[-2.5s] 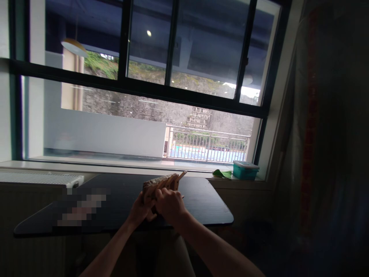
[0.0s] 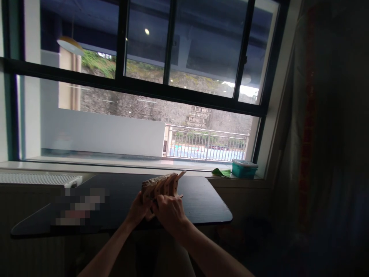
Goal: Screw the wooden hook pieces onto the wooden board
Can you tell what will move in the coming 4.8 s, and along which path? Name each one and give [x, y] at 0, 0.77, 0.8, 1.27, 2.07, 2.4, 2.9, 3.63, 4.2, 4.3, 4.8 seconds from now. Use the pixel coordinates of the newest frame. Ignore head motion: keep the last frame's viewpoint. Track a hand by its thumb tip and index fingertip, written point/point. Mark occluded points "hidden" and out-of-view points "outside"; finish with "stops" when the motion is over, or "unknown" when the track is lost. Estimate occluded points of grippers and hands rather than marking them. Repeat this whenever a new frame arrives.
right hand: [154, 204]/[156, 203] [158, 199]/[159, 203] [157, 201]/[159, 202] [155, 206]/[155, 209] [153, 206]/[154, 214] [154, 203]/[153, 211] [150, 203]/[150, 206] [158, 204]/[160, 195] [159, 199]/[158, 202] [163, 198]/[161, 204] [158, 204]/[158, 202]

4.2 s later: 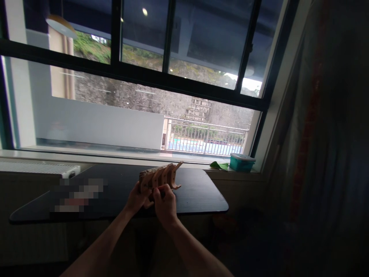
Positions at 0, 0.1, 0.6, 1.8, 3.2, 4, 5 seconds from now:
wooden board with hooks: [158, 179] [158, 179] [158, 180] [159, 181] [158, 194] [159, 196] [160, 197]
small dark screwdriver: [160, 193] [157, 193] [157, 195] [156, 195] [145, 184] [140, 187] [140, 193]
left hand: [151, 189]/[147, 185] [151, 189]/[147, 185] [151, 189]/[147, 185] [151, 189]/[147, 184] [155, 190]/[155, 192] [142, 193]/[138, 187] [147, 197]/[148, 191]
right hand: [157, 189]/[157, 192] [162, 188]/[160, 194] [156, 194]/[156, 192] [153, 195]/[150, 194] [144, 178]/[146, 177] [142, 186]/[144, 186] [137, 186]/[142, 187]

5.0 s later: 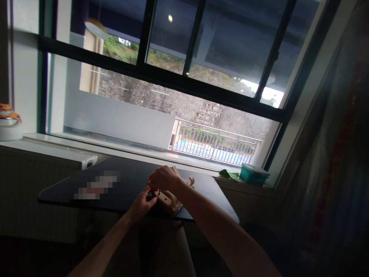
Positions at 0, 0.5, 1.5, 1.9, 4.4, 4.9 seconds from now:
small dark screwdriver: [153, 192] [157, 191] [162, 189] [162, 186] hidden [162, 185]
left hand: [158, 197]/[159, 190] [160, 199]/[161, 187] [161, 200]/[163, 189] [163, 193]/[165, 191] stops

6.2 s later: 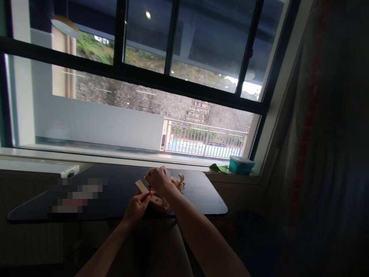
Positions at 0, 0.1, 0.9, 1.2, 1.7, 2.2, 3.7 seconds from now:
right hand: [147, 175]/[150, 179] [144, 178]/[148, 181] [143, 177]/[148, 178] [143, 181]/[145, 182] [146, 176]/[149, 178] [144, 179]/[148, 182] [142, 179]/[145, 181]

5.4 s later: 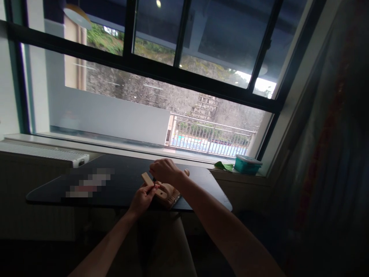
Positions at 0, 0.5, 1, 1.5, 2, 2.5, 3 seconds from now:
left hand: [158, 187]/[160, 187] [157, 187]/[160, 187] [157, 187]/[160, 186] [157, 186]/[160, 188] [162, 194]/[161, 187] [161, 193]/[161, 187] [158, 187]/[161, 187]

